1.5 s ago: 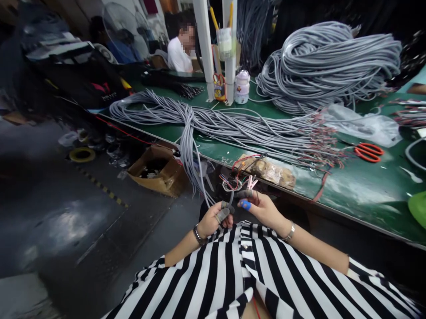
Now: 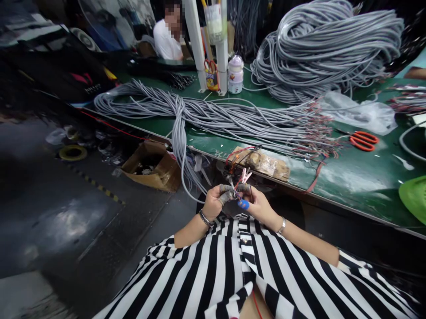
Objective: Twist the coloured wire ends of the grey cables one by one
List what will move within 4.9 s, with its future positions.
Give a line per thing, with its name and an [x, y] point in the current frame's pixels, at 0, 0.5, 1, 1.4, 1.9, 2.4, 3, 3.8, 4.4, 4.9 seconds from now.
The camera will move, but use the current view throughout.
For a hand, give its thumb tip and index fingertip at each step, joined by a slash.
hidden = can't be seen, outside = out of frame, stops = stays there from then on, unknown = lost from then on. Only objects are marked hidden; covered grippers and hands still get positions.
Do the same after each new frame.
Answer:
grey cable with coloured wire ends: [235, 194] [234, 194] [229, 189] [228, 192] [217, 189] [226, 194] [228, 194] [228, 201] [232, 201] [233, 201]
left hand: [234, 194]/[232, 191] [234, 194]/[232, 192] [231, 191]/[230, 191] [233, 196]/[230, 194] [219, 187]/[220, 187] [228, 193]/[229, 191] [228, 196]/[228, 194] [227, 202]/[229, 199] [232, 207]/[232, 205] [232, 205]/[233, 202]
right hand: [236, 203]/[237, 193] [237, 204]/[233, 203] [241, 199]/[235, 194] [236, 199]/[231, 197] [239, 211]/[240, 214] [238, 211]/[233, 205] [246, 196]/[245, 199] [247, 195]/[247, 194] [234, 199]/[238, 193] [235, 198]/[241, 193]

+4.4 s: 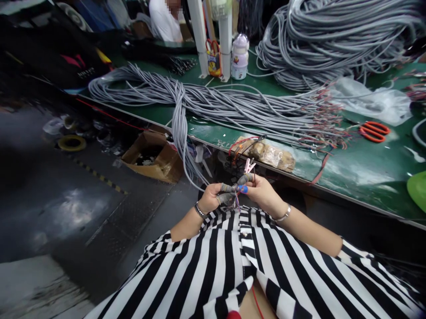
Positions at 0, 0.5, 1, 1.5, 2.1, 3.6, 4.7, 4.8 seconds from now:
grey cable with coloured wire ends: [234, 191] [235, 192] [234, 191] [232, 192] [232, 189] [236, 194] [224, 192] [225, 192]
left hand: [235, 198]/[234, 195] [234, 196]/[235, 193] [232, 193]/[233, 190] [231, 192]/[232, 189] [235, 188]/[233, 185] [235, 197]/[237, 193] [228, 192]/[230, 190] [228, 194]/[230, 192]
right hand: [237, 189]/[241, 184] [238, 189]/[243, 184] [241, 185]/[244, 183] [249, 183]/[251, 180] [243, 198]/[235, 199] [245, 186]/[247, 191] [235, 194]/[228, 179] [236, 196]/[226, 185]

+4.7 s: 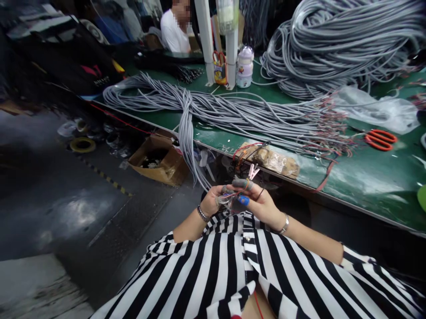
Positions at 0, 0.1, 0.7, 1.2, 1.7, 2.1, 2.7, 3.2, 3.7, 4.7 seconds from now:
grey cable with coloured wire ends: [228, 197] [229, 197] [241, 206] [241, 199] [241, 203] [233, 196] [237, 203] [239, 204] [242, 178] [245, 182]
left hand: [232, 196]/[233, 195] [232, 199]/[234, 196] [240, 209]/[242, 206] [240, 199]/[241, 197] [240, 204]/[241, 201] [232, 197]/[234, 195] [236, 206]/[237, 202] [237, 204]/[239, 200] [241, 180]/[241, 176] [245, 186]/[244, 182]
right hand: [239, 198]/[232, 183] [239, 201]/[230, 190] [244, 193]/[252, 199] [260, 176]/[262, 188] [248, 191]/[256, 195] [251, 196]/[247, 184] [248, 193]/[244, 190] [262, 176]/[263, 178] [255, 169]/[252, 178] [260, 163]/[254, 176]

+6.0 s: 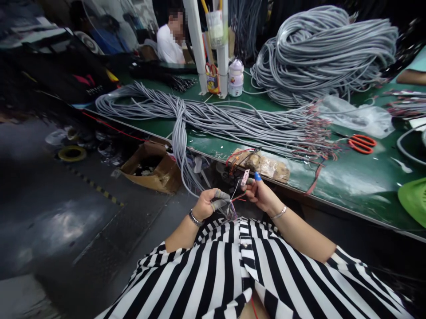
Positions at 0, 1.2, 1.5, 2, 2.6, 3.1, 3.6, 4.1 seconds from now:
grey cable with coloured wire ends: [229, 201] [228, 205] [228, 206] [227, 202] [227, 201] [227, 204] [229, 213] [234, 187]
left hand: [228, 202]/[229, 199] [227, 206]/[227, 203] [226, 207]/[228, 204] [224, 203]/[224, 198] [227, 205]/[228, 205] [224, 204]/[225, 208] [224, 212]/[226, 214] [230, 190]/[232, 189]
right hand: [251, 173]/[244, 184] [250, 177]/[245, 188] [244, 197]/[245, 202] [239, 202]/[244, 206] [237, 197]/[237, 196] [242, 207]/[228, 201] [245, 198]/[249, 205] [249, 176]/[246, 186]

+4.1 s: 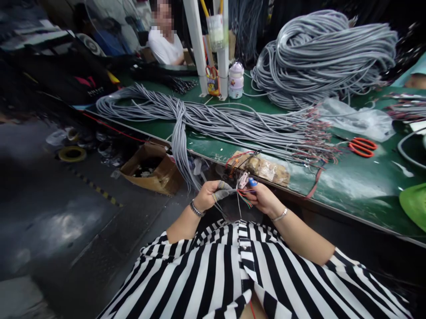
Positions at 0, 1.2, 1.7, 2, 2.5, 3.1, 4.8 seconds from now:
grey cable with coloured wire ends: [234, 191] [225, 202] [212, 195] [210, 189] [231, 187] [236, 191] [234, 189]
left hand: [229, 194]/[231, 192] [225, 203]/[225, 206] [211, 198]/[214, 202] [209, 192]/[211, 190] [230, 189]/[230, 189] [236, 193]/[235, 195] [234, 192]/[234, 192]
right hand: [249, 179]/[246, 189] [229, 202]/[230, 201] [238, 195]/[240, 200] [242, 193]/[239, 201] [249, 172]/[244, 183] [250, 173]/[247, 185] [248, 176]/[246, 186]

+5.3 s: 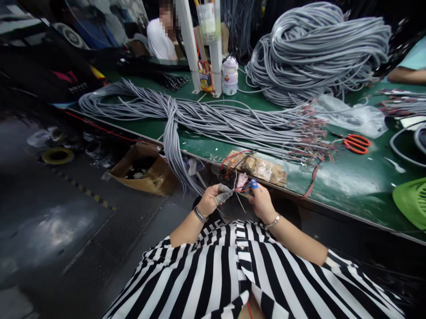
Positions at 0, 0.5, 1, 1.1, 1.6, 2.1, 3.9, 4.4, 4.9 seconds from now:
grey cable with coloured wire ends: [230, 192] [232, 209] [226, 213] [225, 203] [232, 194] [228, 209] hidden hidden hidden
grey cable with coloured wire ends: hidden hidden hidden hidden hidden hidden [262, 115] [261, 207] [196, 192]
left hand: [230, 195]/[230, 193] [231, 214]/[230, 212] [223, 214]/[225, 213] [223, 207]/[225, 206] [232, 198]/[232, 198] [227, 211]/[227, 213] [261, 122]/[258, 120] [257, 215]/[262, 206] [200, 195]/[206, 196]
right hand: [251, 180]/[248, 190] [237, 206]/[237, 205] [251, 183]/[250, 192] [252, 180]/[247, 191] [246, 173]/[243, 186] [253, 179]/[243, 192] [291, 165]/[286, 170] [292, 165]/[286, 166] [281, 175]/[279, 172]

